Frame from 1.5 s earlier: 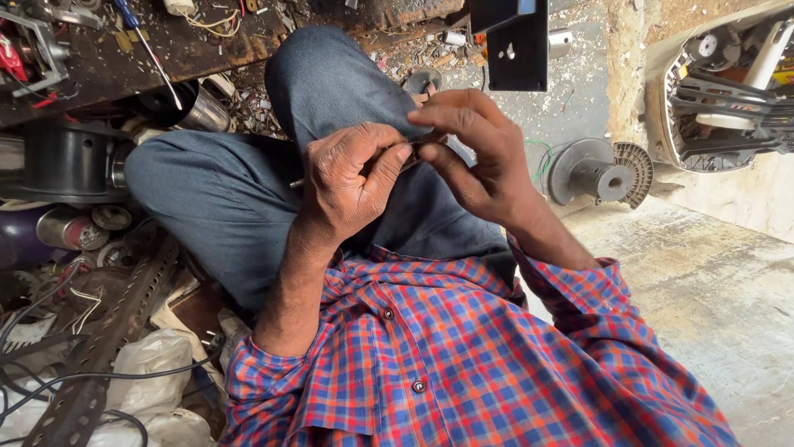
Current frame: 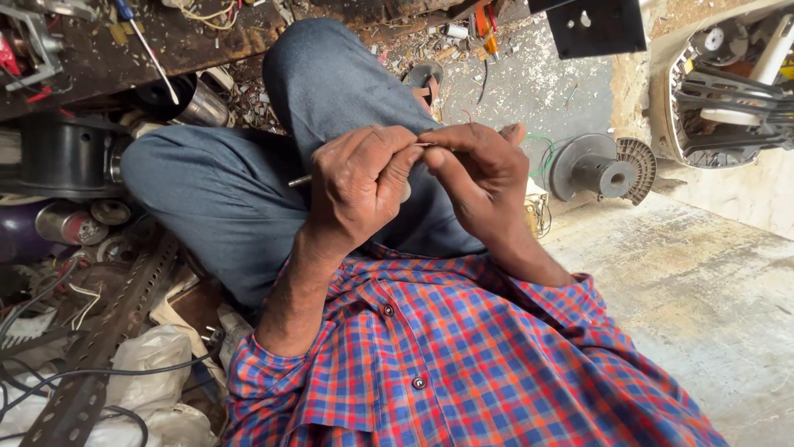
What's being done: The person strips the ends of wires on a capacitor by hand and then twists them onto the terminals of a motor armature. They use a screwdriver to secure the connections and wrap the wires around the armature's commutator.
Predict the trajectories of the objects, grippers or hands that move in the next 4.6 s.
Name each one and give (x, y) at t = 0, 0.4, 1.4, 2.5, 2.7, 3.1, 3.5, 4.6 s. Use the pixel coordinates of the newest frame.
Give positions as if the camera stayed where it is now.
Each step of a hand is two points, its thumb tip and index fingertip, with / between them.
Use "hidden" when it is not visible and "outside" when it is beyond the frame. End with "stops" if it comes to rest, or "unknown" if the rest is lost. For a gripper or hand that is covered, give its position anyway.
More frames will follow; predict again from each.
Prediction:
small white cylindrical capacitor with two wires: (404, 190) (404, 192) (410, 223) stops
left hand: (417, 141)/(407, 141) (417, 144)/(408, 144) (386, 213)/(366, 212) (383, 188)/(369, 187) (382, 191)/(372, 184) (378, 196)/(375, 186) (380, 196)/(374, 189) (385, 199)/(380, 197)
right hand: (435, 154)/(432, 139) (460, 135)/(458, 106) (427, 201)/(432, 193) (428, 184)/(429, 176) (427, 183)/(428, 176) (427, 189)/(433, 160) (429, 190)/(424, 177) (421, 187)/(426, 186)

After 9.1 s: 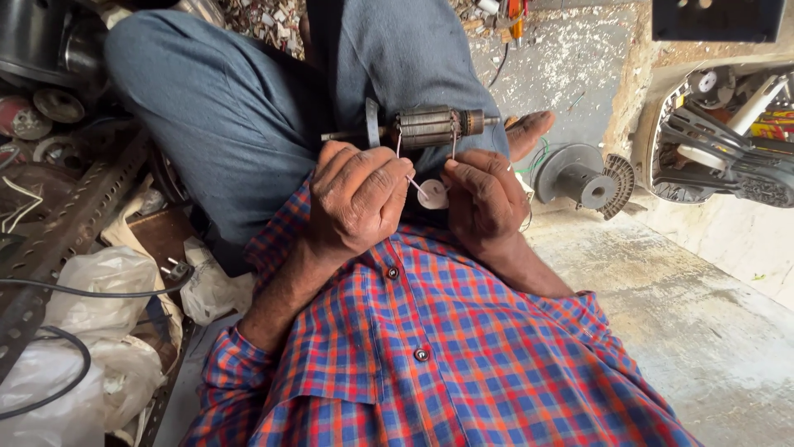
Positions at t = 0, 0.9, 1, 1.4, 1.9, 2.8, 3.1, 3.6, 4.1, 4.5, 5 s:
right hand: (449, 166)/(454, 163) (447, 163)/(453, 158) (449, 163)/(455, 160) (451, 168)/(462, 166) (446, 165)/(455, 161) (449, 170)/(455, 165) (440, 164)/(474, 123) (440, 150)/(462, 106) (433, 166)/(449, 141) (451, 167)/(450, 162) (449, 169)/(454, 163)

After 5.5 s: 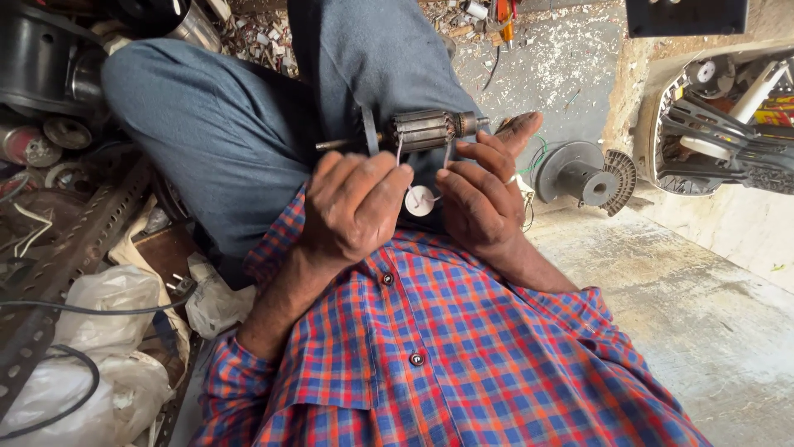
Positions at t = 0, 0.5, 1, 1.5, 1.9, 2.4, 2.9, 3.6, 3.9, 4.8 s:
small white cylindrical capacitor with two wires: (419, 201) (427, 202) (432, 203) (430, 204) (431, 186) (432, 200) (431, 204) (431, 202) (429, 202) (409, 195)
motor armature with shaft and copper windings: (419, 132) (417, 139) (419, 139) (417, 140) (419, 139) (416, 144) (417, 145) (416, 148) (417, 149) (418, 159)
left hand: (400, 172)/(402, 164) (400, 174)/(396, 170) (403, 183)/(399, 178) (402, 186)/(398, 179) (404, 171)/(399, 167) (402, 180)/(397, 177) (401, 184)/(398, 182) (401, 184)/(397, 179) (400, 185)/(397, 181) (220, 217)/(202, 201)
right hand: (440, 176)/(442, 171) (445, 174)/(446, 172) (438, 176)/(443, 173) (439, 176)/(444, 173) (450, 162)/(453, 159) (438, 175)/(441, 167) (438, 182)/(440, 171) (435, 178)/(440, 168) (439, 179)/(442, 169) (423, 171)/(420, 162)

